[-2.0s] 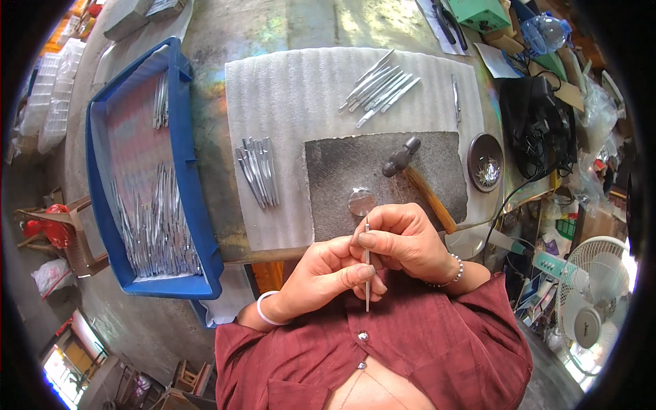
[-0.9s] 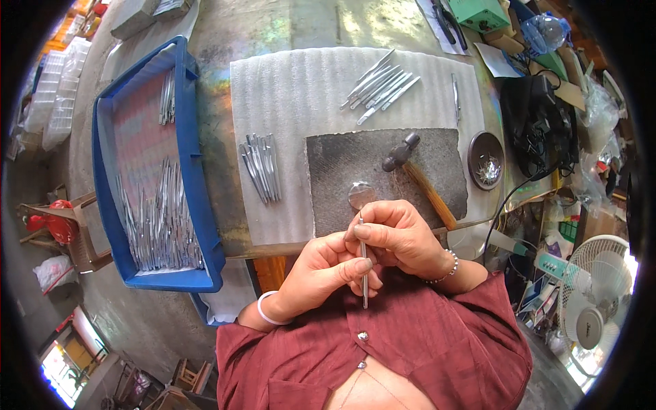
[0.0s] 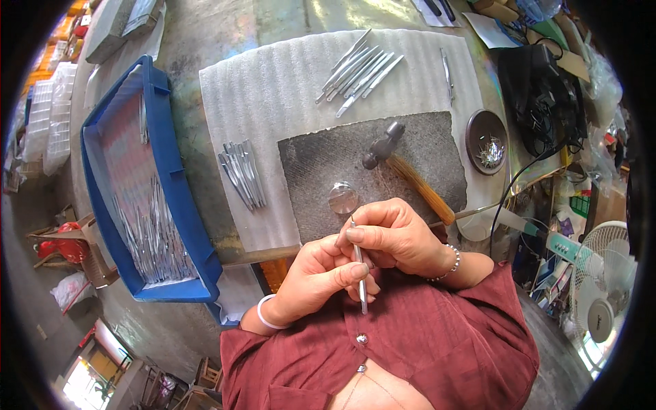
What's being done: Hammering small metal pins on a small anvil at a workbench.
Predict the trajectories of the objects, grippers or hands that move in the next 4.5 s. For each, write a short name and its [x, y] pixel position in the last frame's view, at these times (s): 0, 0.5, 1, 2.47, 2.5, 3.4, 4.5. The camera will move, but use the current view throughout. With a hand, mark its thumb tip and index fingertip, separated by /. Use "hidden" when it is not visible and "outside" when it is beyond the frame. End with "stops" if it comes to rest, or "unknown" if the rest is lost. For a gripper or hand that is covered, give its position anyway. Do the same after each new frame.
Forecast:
ball-peen hammer with wooden handle: [406, 172] [406, 172] [406, 172] [407, 167] [405, 168] [438, 147] [488, 123]
slim silver metal compass leg: [360, 269] [345, 260] [235, 220] hidden hidden hidden hidden
left hand: [359, 265]/[369, 259] [346, 258]/[357, 250] [216, 209]/[230, 201] [328, 79]/[311, 60] [338, 65]/[321, 47] [318, 27]/[313, 27] [307, 212]/[305, 202]
right hand: [354, 232]/[346, 242] [355, 220]/[343, 228] [372, 222]/[364, 187] [418, 192]/[417, 158] [417, 193]/[416, 158] [435, 164]/[434, 141] [485, 132]/[490, 124]

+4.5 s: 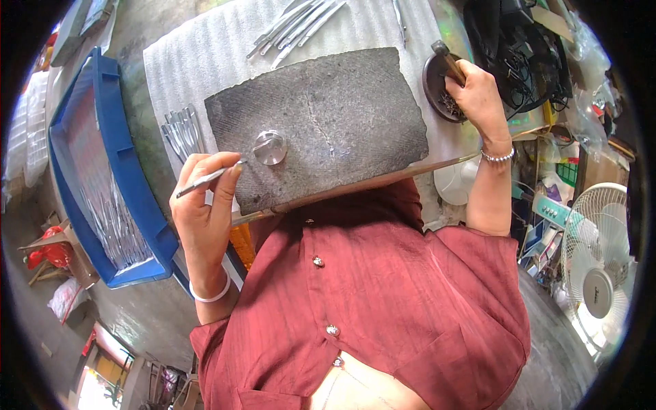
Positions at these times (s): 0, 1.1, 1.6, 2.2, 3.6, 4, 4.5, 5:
ball-peen hammer with wooden handle: [454, 70] [464, 83] [484, 79] [448, 90] [311, 164] [273, 147] [330, 126] [324, 128]
slim silver metal compass leg: [208, 178] [199, 195] [194, 195] [216, 181] [229, 185] [190, 181] [218, 168] [226, 172]
tiny metal pin: hidden hidden hidden hidden [287, 205] [247, 188] [268, 158] [271, 159]
left hand: [238, 169]/[235, 159] [236, 179]/[235, 171] [236, 181]/[234, 169] [241, 185]/[249, 176] [253, 199]/[263, 191] [214, 184]/[218, 178] [256, 162]/[259, 155] [258, 162]/[262, 154]
right hand: [451, 79]/[457, 72] [458, 92]/[468, 92] [469, 76]/[468, 77] [413, 112]/[406, 105] [297, 209]/[296, 185] [294, 165]/[277, 124] [333, 151]/[325, 126] [327, 152]/[317, 119]

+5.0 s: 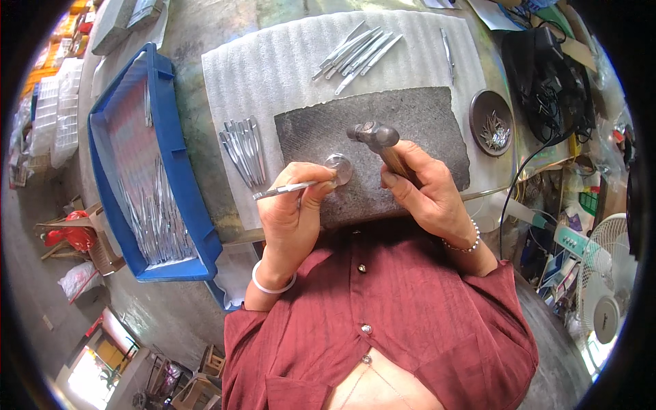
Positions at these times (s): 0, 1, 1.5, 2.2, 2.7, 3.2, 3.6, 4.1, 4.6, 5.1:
ball-peen hammer with wooden handle: [393, 160] [355, 255] [393, 278] [523, 299] [414, 169] [393, 140] stops
slim silver metal compass leg: [292, 188] [358, 194] [356, 186] [358, 187] [259, 164] [275, 158] [297, 140] [266, 168] [285, 170] [347, 203]
silver metal drawing compass: [448, 54] [448, 54] [448, 54] [448, 54] [448, 54] [448, 54] [448, 54] [441, 36] [468, 151] [349, 217]
tiny metal pin: [336, 180] hidden hidden hidden [318, 187] hidden hidden hidden hidden hidden
left hand: [323, 181]/[328, 174] [351, 198]/[351, 181] [340, 187]/[345, 179] [338, 187]/[344, 180] [291, 171]/[304, 173] [292, 164]/[308, 165] [314, 159]/[320, 143] [282, 176]/[285, 163] [298, 190]/[294, 162] [345, 221]/[347, 201]
right hand: [387, 180]/[379, 148] [359, 241]/[346, 227] [428, 264]/[421, 228] [488, 270]/[501, 242] [439, 186]/[428, 138] [419, 170]/[408, 128] [450, 110]/[449, 89] [446, 43]/[446, 24] [482, 126]/[471, 113] [359, 213]/[357, 198]

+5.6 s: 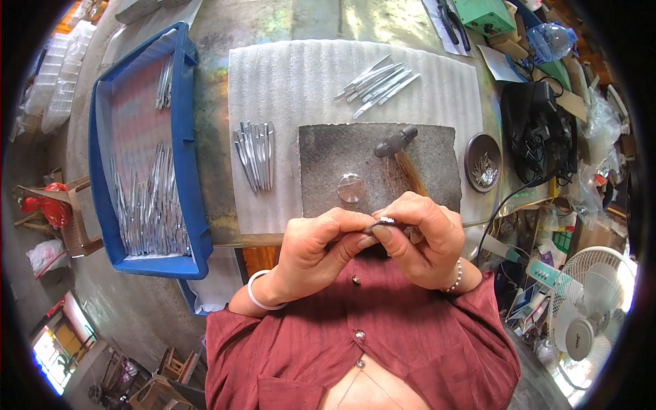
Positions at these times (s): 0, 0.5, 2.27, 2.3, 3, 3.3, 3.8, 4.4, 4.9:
ball-peen hammer with wooden handle: [409, 170] [409, 170] [409, 170] [409, 170] [409, 170] [415, 172] [416, 169] [400, 222] [433, 233]
slim silver metal compass leg: [371, 228] [369, 225] [372, 238] [366, 226] [297, 186] [310, 178] [309, 178] [341, 192] [367, 205]
silver metal drawing compass: [386, 222] [383, 217] [400, 218] [421, 207] [454, 98] stops
left hand: [369, 241]/[372, 225] [372, 238]/[372, 227] [380, 221]/[374, 207] [371, 220]/[364, 202] [327, 202]/[325, 194] [342, 194]/[341, 186] [341, 190]/[338, 184] [347, 217]/[353, 200] [349, 202]/[359, 194]
right hand: [375, 231]/[383, 216] [375, 229]/[381, 213] [434, 159]/[425, 176] [449, 147]/[435, 165] [438, 146]/[443, 124] [418, 201]/[425, 167] [422, 193]/[427, 162] [373, 237]/[376, 212] [442, 250]/[443, 209]

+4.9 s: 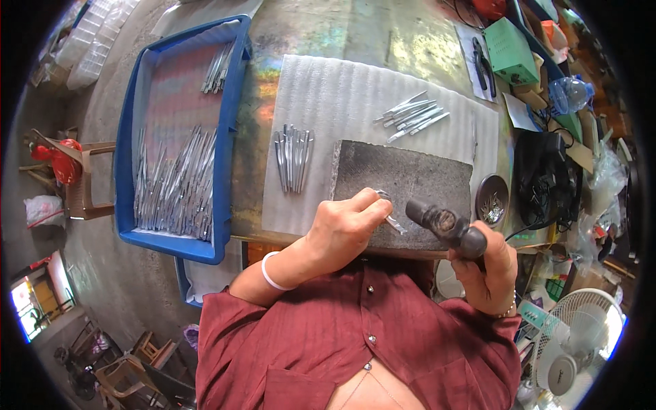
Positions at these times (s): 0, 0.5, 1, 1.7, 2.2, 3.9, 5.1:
ball-peen hammer with wooden handle: [456, 238] [446, 256] [475, 223] [431, 198] stops
slim silver metal compass leg: [390, 219] [387, 218] [338, 179] [342, 181] [347, 199] [404, 245] [405, 247]
silver metal drawing compass: [475, 136] [475, 136] [475, 136] [475, 136] [483, 121] [408, 246] [409, 246]
left hand: [373, 215]/[385, 209] [373, 214]/[384, 210] [370, 208]/[370, 206] [348, 183]/[359, 186] [352, 208]/[361, 198] [417, 218]/[406, 230] [421, 229]/[412, 233]
right hand: [455, 260]/[461, 224] [446, 285]/[451, 259] [469, 242]/[475, 212] [467, 164]/[475, 149] [485, 125]/[488, 121] [421, 194]/[422, 208] [432, 202]/[430, 214]

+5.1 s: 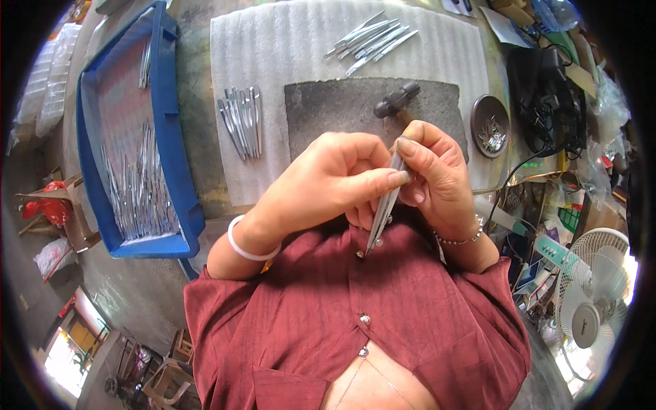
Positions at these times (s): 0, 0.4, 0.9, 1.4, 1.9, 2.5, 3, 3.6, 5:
slim silver metal compass leg: [383, 203] [287, 172] [351, 176] [365, 216] [350, 216] [364, 227] [385, 234] [390, 234] [336, 226]
silver metal drawing compass: [390, 200] [460, 57] [453, 53] stops
tiny metal pin: hidden hidden hidden [373, 187] [351, 169] [363, 178] [386, 182] [399, 185] [335, 179]
left hand: [399, 178]/[389, 183] [281, 163]/[279, 152] [329, 166]/[328, 165] [357, 230]/[355, 218] [350, 218]/[349, 210] [362, 229]/[367, 210] [384, 230]/[391, 214] [395, 241]/[388, 216] [337, 228]/[347, 206]
right hand: [409, 139]/[409, 156] [455, 24]/[457, 31] [376, 204]/[369, 178] [364, 202]/[355, 195] [345, 192]/[341, 193] [359, 200]/[350, 204] [387, 203]/[378, 209] [402, 201]/[382, 210] [336, 197]/[321, 200]

